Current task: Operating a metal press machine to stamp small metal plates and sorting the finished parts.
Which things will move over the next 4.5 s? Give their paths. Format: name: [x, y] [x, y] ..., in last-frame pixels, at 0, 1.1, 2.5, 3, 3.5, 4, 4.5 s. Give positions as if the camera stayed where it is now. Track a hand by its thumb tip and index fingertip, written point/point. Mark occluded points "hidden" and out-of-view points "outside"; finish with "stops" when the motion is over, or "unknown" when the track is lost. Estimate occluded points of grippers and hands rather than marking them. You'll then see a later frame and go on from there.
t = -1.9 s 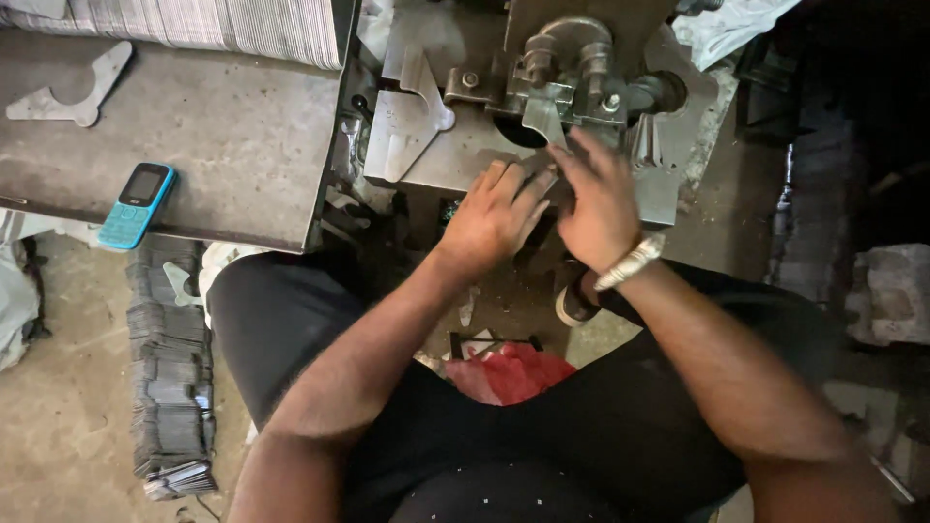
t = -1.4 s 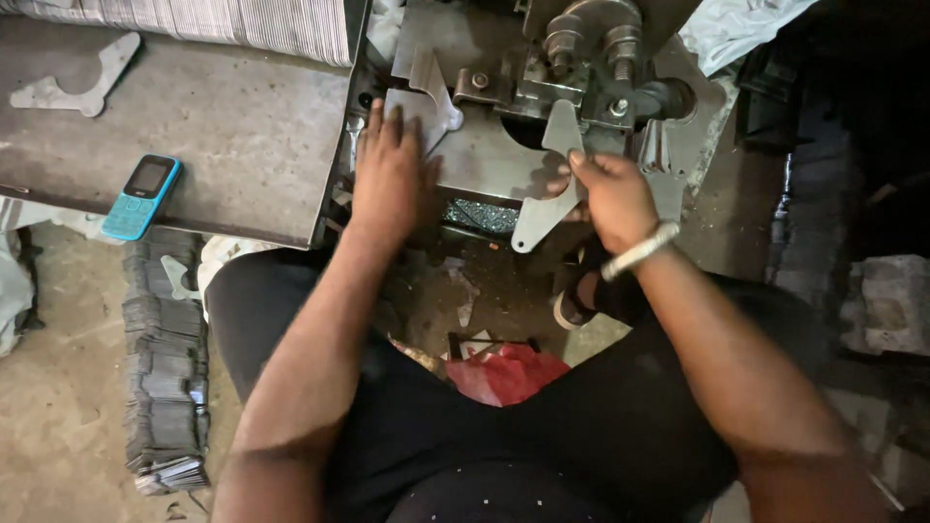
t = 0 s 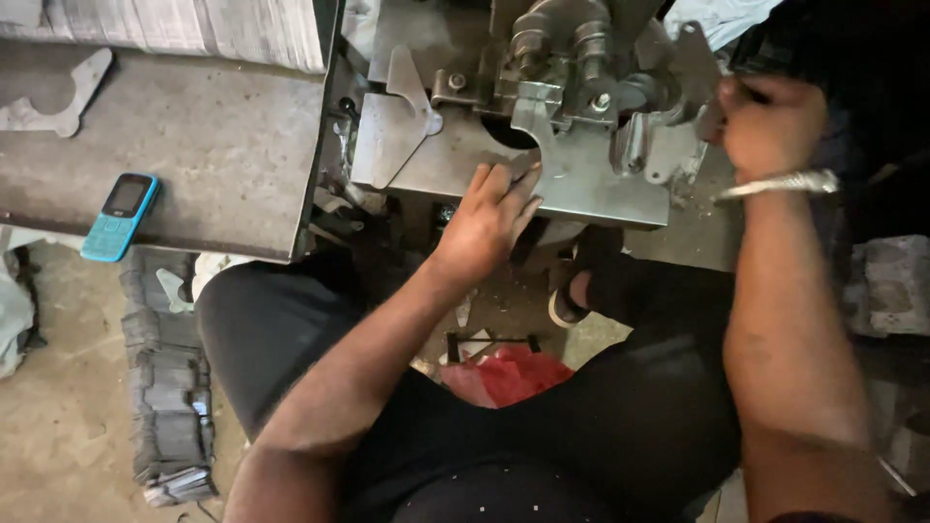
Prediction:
curved flat metal plate: [543, 134] [535, 196] [667, 171] hidden hidden hidden hidden
curved flat metal plate: [413, 116] [413, 116] [539, 124] [536, 132] [530, 120] [534, 158] [530, 165]
left hand: [537, 205]/[536, 166] [487, 188]/[478, 136] [535, 197]/[537, 159] [533, 203]/[534, 162] [532, 209]/[532, 163] [393, 125]/[413, 123] [434, 146]/[442, 145]
right hand: [720, 85]/[723, 84] [545, 200]/[538, 201] [694, 130]/[691, 136] [692, 79]/[703, 69] [543, 195]/[530, 148] [551, 141]/[537, 154] [544, 136]/[532, 151]

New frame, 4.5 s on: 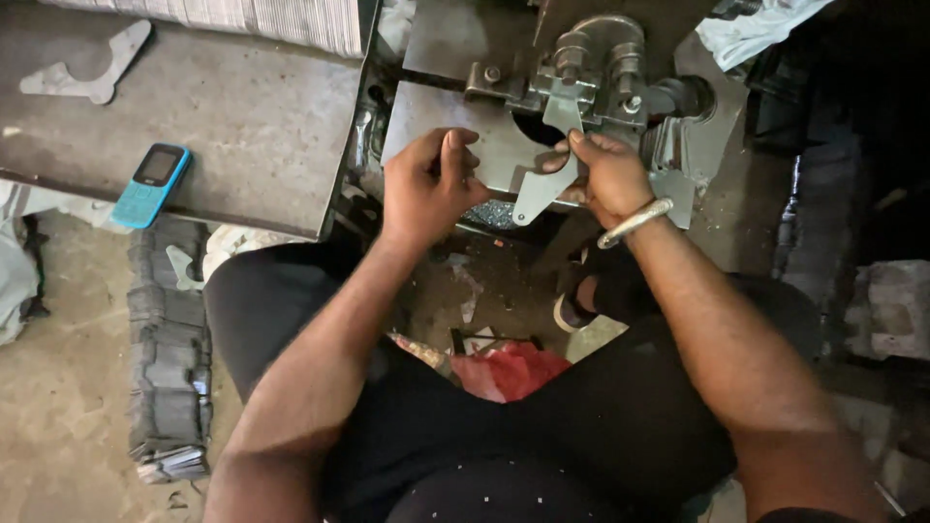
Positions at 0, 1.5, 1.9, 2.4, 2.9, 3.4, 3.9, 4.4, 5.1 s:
small stack of stamped metal plates: [668, 148] [700, 93] [698, 97] [708, 120] [687, 145] [670, 163] [676, 168] [683, 167] [693, 147]
left hand: [464, 138]/[471, 137] [719, 179]/[724, 75] [686, 197]/[709, 104] [674, 206]/[711, 137] [682, 198]/[697, 151] [668, 132]/[670, 113] [668, 133]/[671, 123] [682, 133]/[689, 119] [686, 137]/[703, 114]
right hand: [575, 133]/[560, 147] [750, 90]/[700, 115] [768, 104]/[707, 129] [739, 128]/[695, 149] [752, 128]/[705, 149] [686, 161]/[689, 111] [670, 157]/[686, 129] [677, 160]/[695, 121] [663, 153]/[715, 122]

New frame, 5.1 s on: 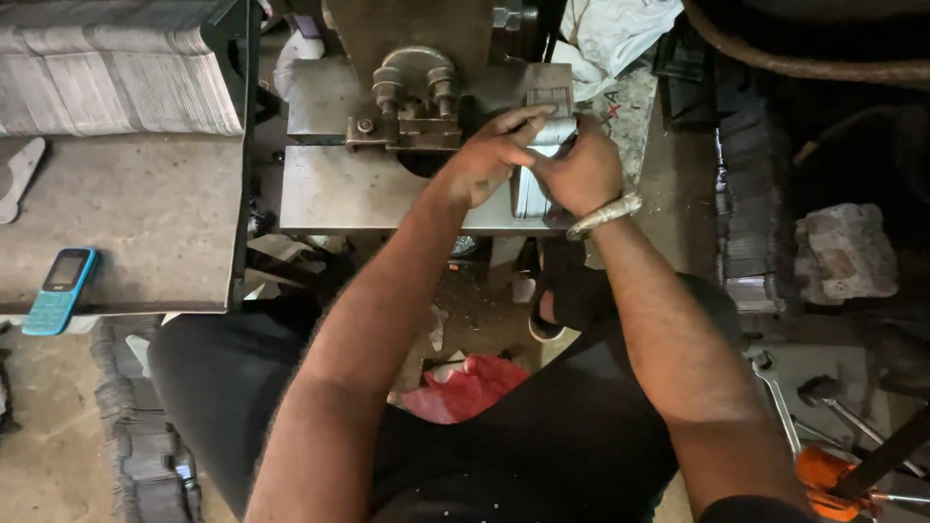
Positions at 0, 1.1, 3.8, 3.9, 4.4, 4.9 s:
small stack of stamped metal plates: [543, 142] [585, 167] hidden hidden hidden hidden
left hand: [539, 135]/[554, 113] [456, 328]/[478, 306] [449, 325]/[467, 286] [464, 323]/[482, 282] [462, 362]/[478, 323] [440, 413]/[439, 373]
right hand: [523, 153]/[562, 117] [561, 154]/[594, 149] outside outside [752, 263]/[768, 282] [645, 236]/[656, 236]

